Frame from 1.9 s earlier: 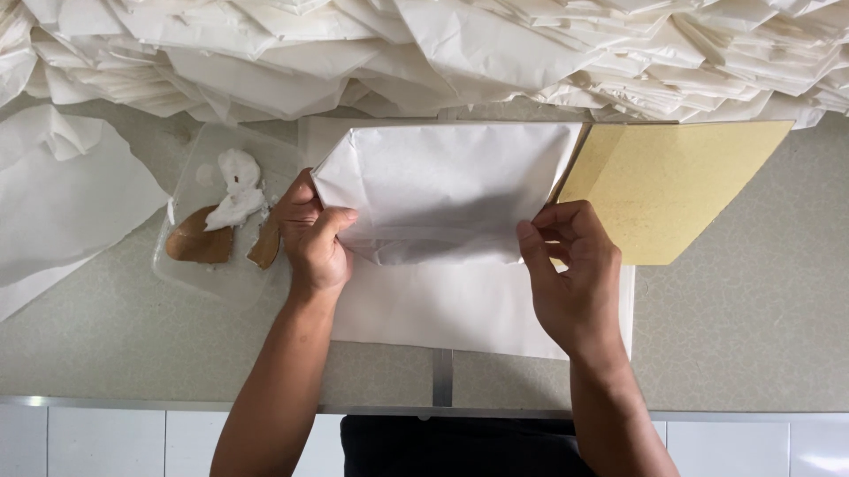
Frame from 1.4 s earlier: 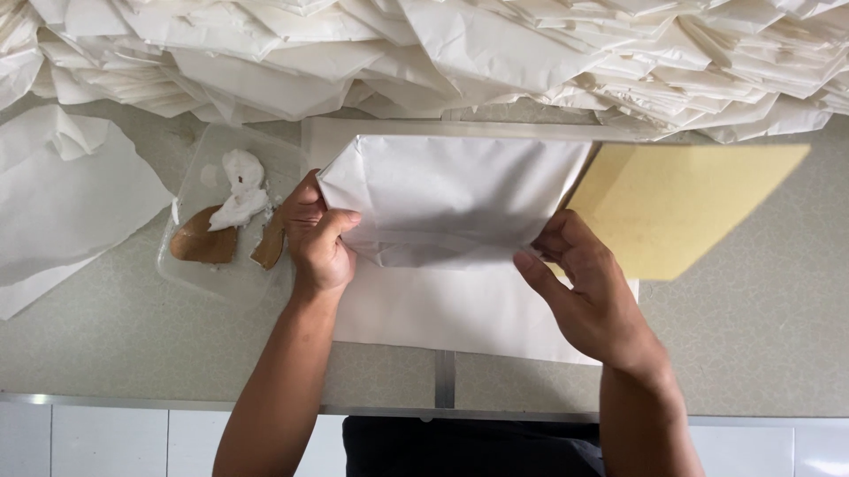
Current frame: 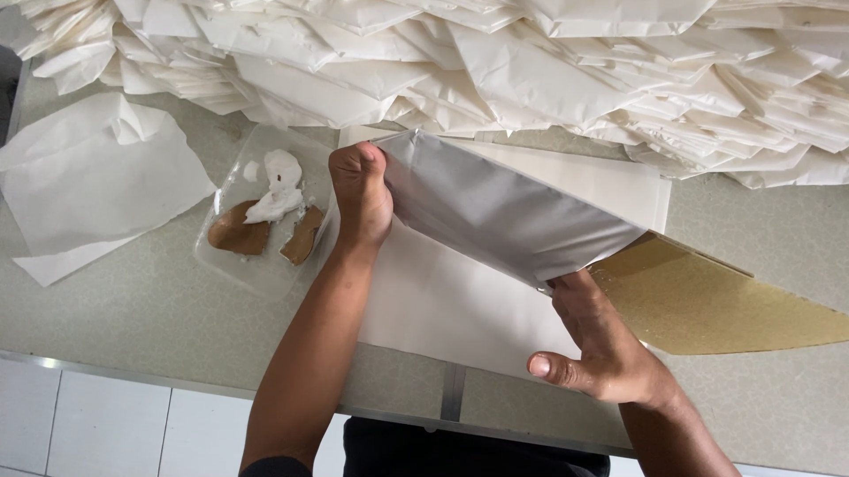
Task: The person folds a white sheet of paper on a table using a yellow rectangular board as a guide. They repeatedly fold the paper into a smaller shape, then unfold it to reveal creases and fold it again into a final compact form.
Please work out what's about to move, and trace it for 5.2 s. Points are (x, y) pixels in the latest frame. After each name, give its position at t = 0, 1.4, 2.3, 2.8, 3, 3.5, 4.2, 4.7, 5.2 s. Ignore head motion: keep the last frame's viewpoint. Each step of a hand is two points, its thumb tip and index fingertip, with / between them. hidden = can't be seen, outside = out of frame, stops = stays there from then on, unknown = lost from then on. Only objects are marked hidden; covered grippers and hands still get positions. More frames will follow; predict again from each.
white folded paper bag: (497, 212) (466, 242) (466, 279) (466, 238) (471, 238) (473, 235) (473, 235) (471, 234) (480, 241)
yellow cardboard template board: (690, 302) (599, 330) (594, 385) (574, 344) (580, 350) (576, 345) (574, 345) (573, 347) (583, 352)
left hand: (369, 148)/(365, 182) (340, 203)/(345, 226) (335, 226)/(340, 248) (369, 179)/(370, 211) (375, 186)/(375, 214) (372, 188)/(379, 208) (373, 188)/(380, 207) (372, 188)/(379, 205) (375, 197)/(378, 214)
right hand: (534, 366)/(527, 254) (641, 287)/(689, 251) (641, 292)/(665, 353) (602, 243)/(615, 275) (592, 251)/(591, 233) (575, 254)/(591, 239) (576, 255)/(592, 242) (583, 253)/(594, 240) (581, 256)/(608, 246)

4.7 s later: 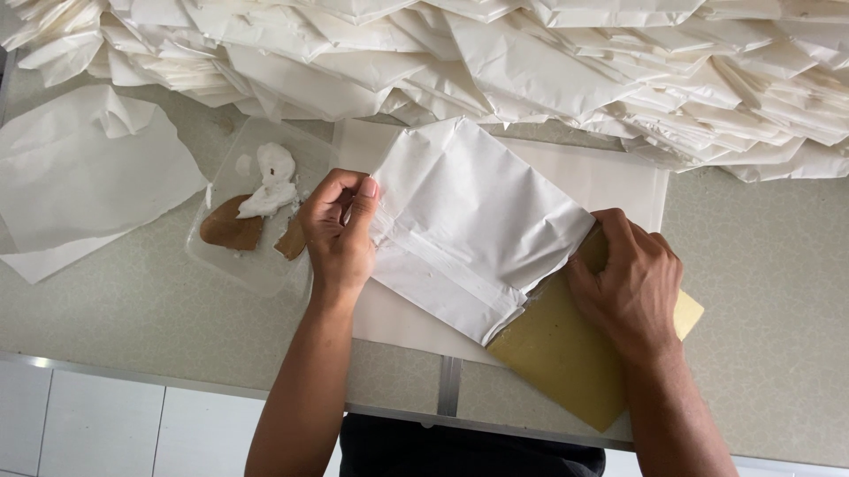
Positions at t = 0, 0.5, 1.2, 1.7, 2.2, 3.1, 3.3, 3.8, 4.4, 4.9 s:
white folded paper bag: (471, 228) (480, 235) (485, 288) (496, 249) (498, 243) (492, 294) (507, 245) (484, 176) (494, 183) (488, 194)
yellow cardboard template board: (573, 341) (583, 346) (618, 405) (604, 358) (597, 354) (620, 395) (630, 354) (709, 218) (700, 228) (684, 250)
left hand: (370, 181)/(378, 198) (374, 189)/(377, 208) (353, 237)/(353, 261) (402, 189)/(381, 231) (401, 181)/(384, 223) (370, 243)/(362, 278) (429, 223)/(422, 220) (397, 190)/(385, 187) (408, 200)/(399, 188) (403, 205)/(396, 197)
right hand: (582, 246)/(594, 233) (580, 249)/(608, 240) (624, 307)/(640, 295) (603, 257)/(626, 249) (570, 263)/(608, 239) (609, 326)/(637, 302) (613, 260)/(652, 245) (547, 271)/(581, 245) (551, 271)/(557, 272) (552, 291)/(538, 266)

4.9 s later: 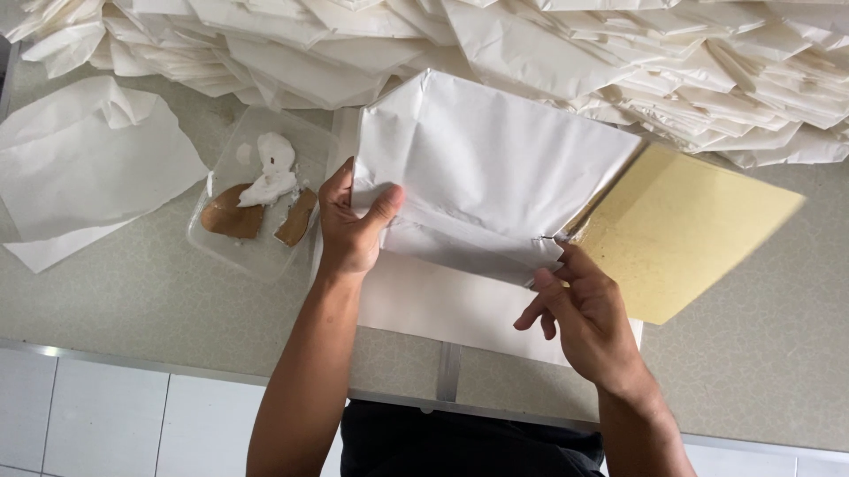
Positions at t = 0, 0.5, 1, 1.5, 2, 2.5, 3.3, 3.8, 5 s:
white folded paper bag: (484, 179) (487, 197) (485, 196) (485, 191) (463, 189) (463, 249) (475, 310) (223, 265) (502, 256)
yellow cardboard template board: (677, 229) (674, 265) (675, 268) (675, 262) (649, 244) (610, 319) (629, 393) (628, 343) (614, 289)
left hand: (401, 190)/(393, 183) (366, 188)/(356, 218) (356, 194)/(342, 217) (359, 191)/(360, 187) (347, 183)/(332, 227) (331, 245)/(334, 261) (346, 276)/(336, 313) (93, 288)/(99, 294) (459, 171)/(453, 174)
right hand: (548, 274)/(535, 251) (521, 314)/(509, 284) (533, 339)/(524, 266) (559, 337)/(516, 277) (546, 321)/(538, 249) (646, 202)/(636, 211) (650, 275)/(661, 322) (708, 282)/(714, 317) (542, 156)/(540, 175)

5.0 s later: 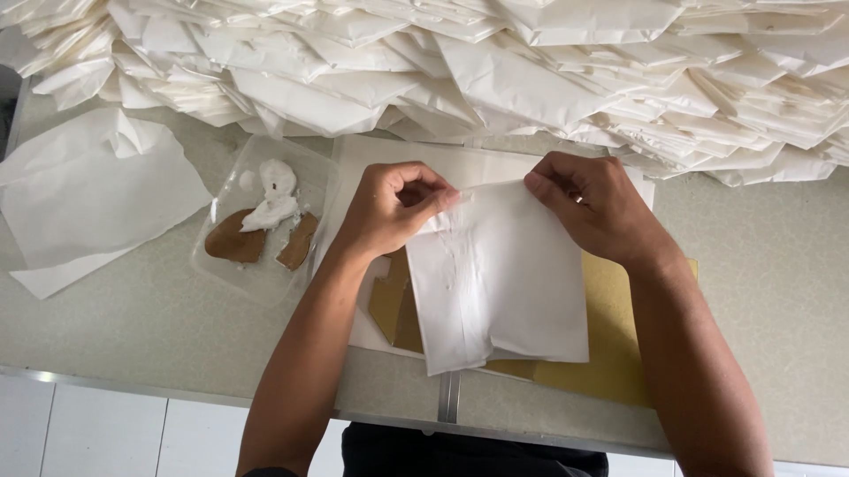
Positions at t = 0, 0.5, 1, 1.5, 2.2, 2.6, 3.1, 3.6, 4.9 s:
white folded paper bag: (499, 276) (490, 281) (489, 286) (492, 284) (508, 282) (519, 284) (512, 284) (523, 264) (507, 267)
left hand: (456, 194)/(450, 196) (458, 195)/(460, 209) (453, 200)/(455, 219) (458, 204)/(456, 224) (441, 185)/(428, 214) (454, 195)/(442, 185) (458, 195)/(441, 184) (444, 182)/(417, 168) (440, 184)/(430, 179)
right hand: (535, 179)/(534, 197) (521, 187)/(525, 209) (514, 193)/(517, 213) (509, 183)/(509, 196) (519, 182)/(524, 211) (530, 183)/(541, 203) (527, 190)/(531, 203) (544, 166)/(551, 184) (534, 174)/(552, 166)

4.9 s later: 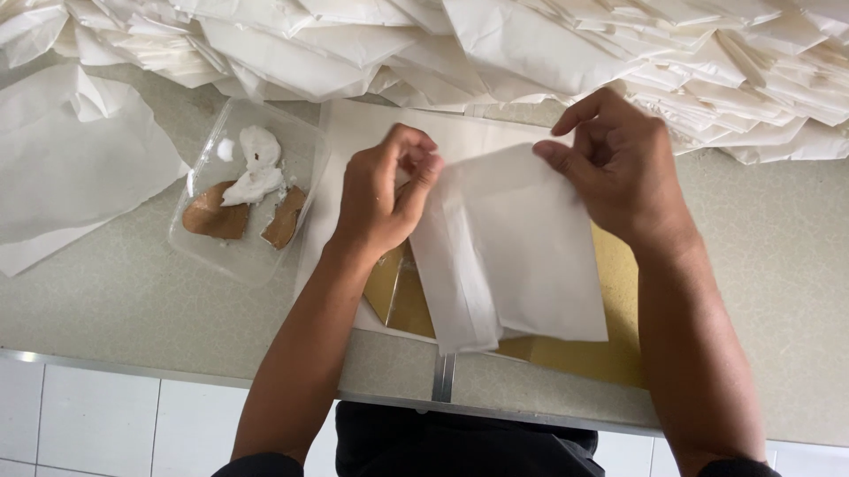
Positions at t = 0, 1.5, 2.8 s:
white folded paper bag: (509, 249) (471, 143) (471, 134)
left hand: (439, 159)/(428, 152) (340, 123)/(356, 145) (337, 125)/(354, 144)
right hand: (541, 148)/(562, 140) (554, 162)/(569, 159) (539, 205)/(550, 182)

